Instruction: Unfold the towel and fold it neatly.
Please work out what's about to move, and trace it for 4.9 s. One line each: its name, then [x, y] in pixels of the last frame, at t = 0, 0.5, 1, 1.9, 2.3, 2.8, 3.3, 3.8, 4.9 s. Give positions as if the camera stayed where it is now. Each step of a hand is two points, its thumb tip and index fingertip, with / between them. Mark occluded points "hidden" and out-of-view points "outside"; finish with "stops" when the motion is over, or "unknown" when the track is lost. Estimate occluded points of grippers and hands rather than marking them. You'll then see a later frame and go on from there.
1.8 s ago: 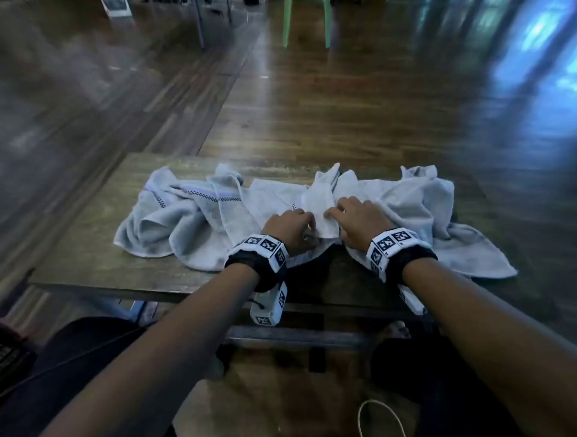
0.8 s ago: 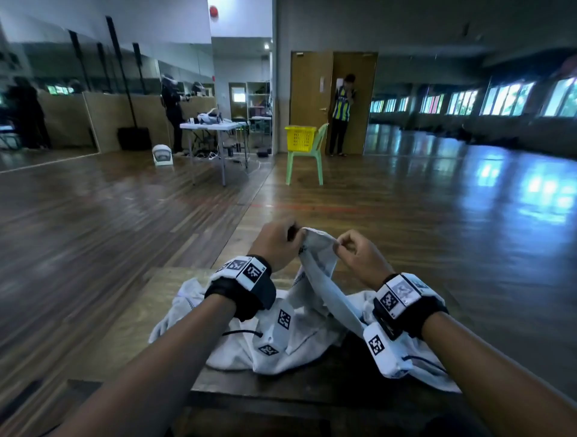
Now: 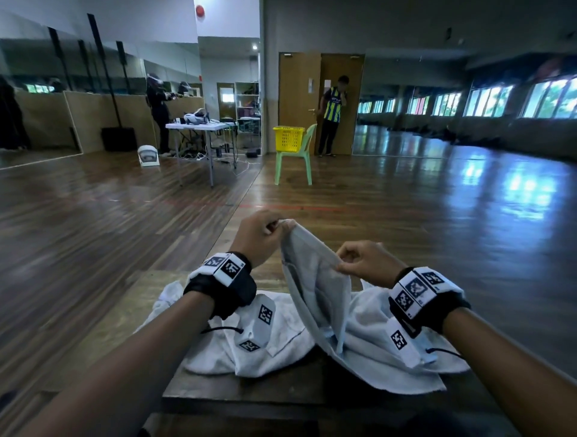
white towel with checkered stripe: [332, 315] [330, 298] [310, 220] [298, 253] [296, 272] [295, 351] [294, 347] [294, 333] [296, 337]
pale grey towel: [371, 315] [371, 315] [337, 344] hidden hidden outside stops
left hand: [292, 220]/[291, 224] [264, 211]/[266, 214] [208, 97]/[207, 94] [201, 78]/[196, 79] [217, 150]/[215, 148] [227, 364]/[226, 365] [233, 352]/[232, 356] [236, 332]/[237, 335] [238, 406]/[234, 395]
right hand: [333, 269]/[336, 266] [359, 287]/[359, 289] [423, 123]/[427, 124] [394, 99]/[399, 95] [370, 149]/[368, 152] [362, 353]/[359, 356] [351, 354]/[346, 358] [347, 337]/[344, 340] [368, 377]/[362, 377]

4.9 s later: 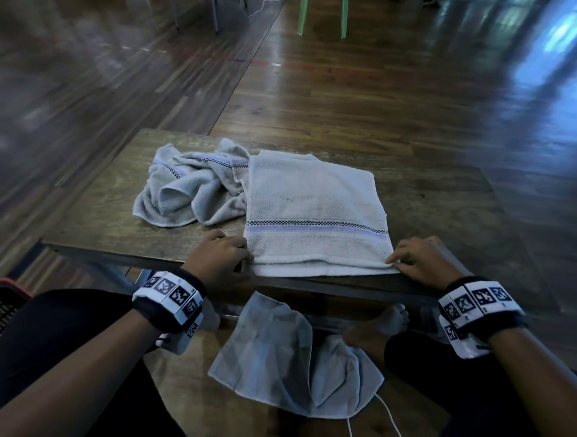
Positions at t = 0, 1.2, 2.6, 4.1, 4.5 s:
white towel with checkered stripe: [316, 216] [316, 216] [361, 113] [320, 233] [320, 236]
left hand: [249, 276]/[245, 265] [246, 273]/[246, 270] [193, 29]/[207, 16] [248, 249]/[254, 243] [242, 238]/[243, 236]
right hand: [392, 263]/[384, 262] [393, 285]/[390, 265] [533, 109]/[525, 92] [394, 254]/[390, 250] [409, 251]/[401, 245]

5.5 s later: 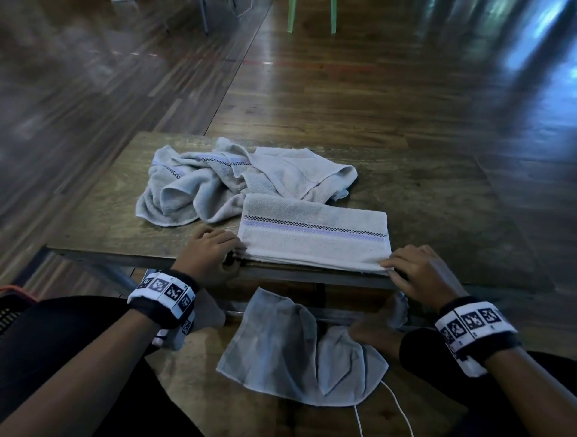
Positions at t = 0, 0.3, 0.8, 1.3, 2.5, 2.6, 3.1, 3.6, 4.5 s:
white towel with checkered stripe: [315, 234] [314, 239] [313, 262] [312, 252] [313, 252] [311, 252] [310, 247] [314, 250] [290, 241]
left hand: [236, 262]/[242, 253] [235, 267]/[238, 258] [226, 207]/[224, 211] [252, 213]/[250, 210] [256, 210]/[259, 212] [241, 211]/[247, 212] [301, 257]/[298, 244] [278, 244]/[267, 218] [350, 302]/[355, 276]
right hand: [391, 277]/[384, 267] [396, 285]/[387, 276] [414, 230]/[407, 233] [376, 218]/[373, 206] [370, 215]/[373, 218] [380, 216]/[381, 218] [317, 252]/[317, 238] [367, 238]/[367, 222] [366, 228]/[363, 225]

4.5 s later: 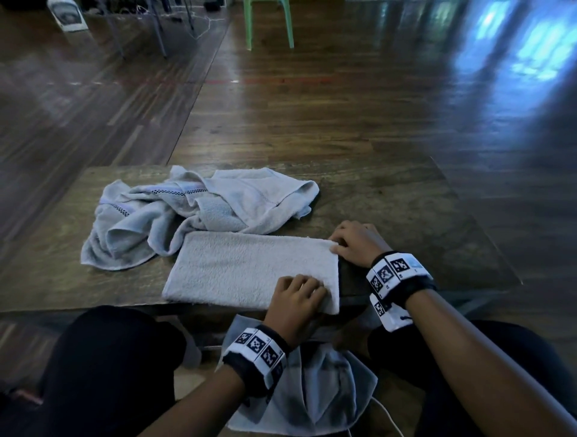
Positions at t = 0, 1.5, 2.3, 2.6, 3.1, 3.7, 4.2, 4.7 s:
white towel with checkered stripe: [254, 269] [224, 277] [222, 286] [219, 292] [229, 266] [290, 273] stops
left hand: [322, 327]/[324, 299] [193, 285]/[194, 302] [180, 303]/[171, 311] [179, 308]/[168, 313] [174, 247]/[169, 244] [261, 238]/[263, 230] [263, 239]/[265, 239] [261, 235]/[263, 238]
right hand: [331, 245]/[329, 241] [224, 222]/[224, 221] [196, 246]/[199, 249] [197, 255]/[209, 252] [256, 227]/[251, 219] [309, 240]/[307, 235] [310, 242]/[309, 237] [311, 234]/[311, 232]

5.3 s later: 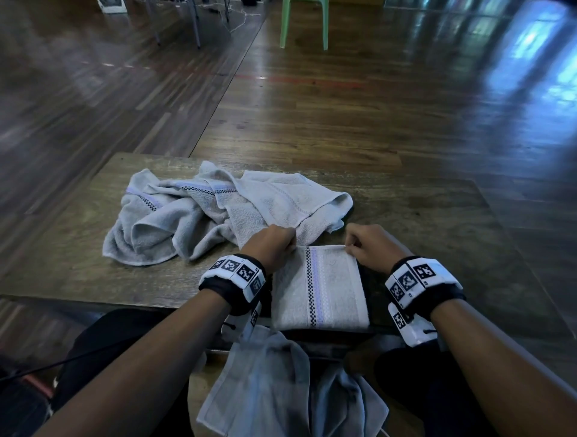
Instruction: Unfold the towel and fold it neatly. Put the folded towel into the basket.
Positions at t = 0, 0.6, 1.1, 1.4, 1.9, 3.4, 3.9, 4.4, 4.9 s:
white towel with checkered stripe: [320, 287] [322, 285] [317, 284] [317, 283] [315, 278] outside outside outside outside
left hand: [289, 245]/[289, 248] [316, 278]/[306, 250] [291, 268]/[281, 241] [286, 275]/[277, 283] [282, 266]/[271, 271] unknown
right hand: [350, 249]/[350, 250] [330, 271]/[336, 252] [352, 266]/[360, 253] [343, 275]/[353, 290] [343, 282]/[341, 284] outside outside outside outside

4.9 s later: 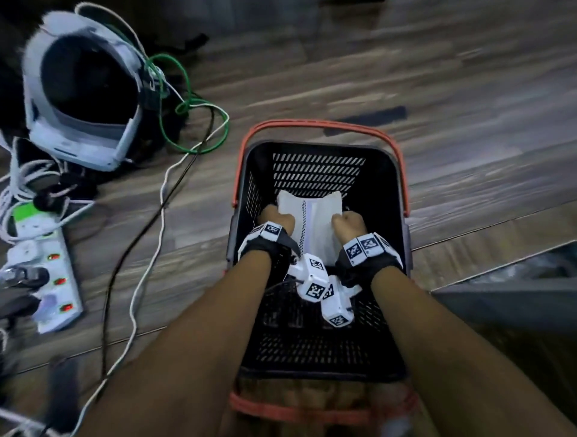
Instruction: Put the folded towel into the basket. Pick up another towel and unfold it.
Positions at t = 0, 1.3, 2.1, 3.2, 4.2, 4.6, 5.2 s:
white towel with checkered stripe: [310, 225] [322, 230] [322, 230] hidden hidden hidden hidden
left hand: [283, 220]/[283, 216] [307, 224]/[292, 221] unknown
right hand: [336, 218]/[332, 225] [374, 242]/[385, 251] unknown

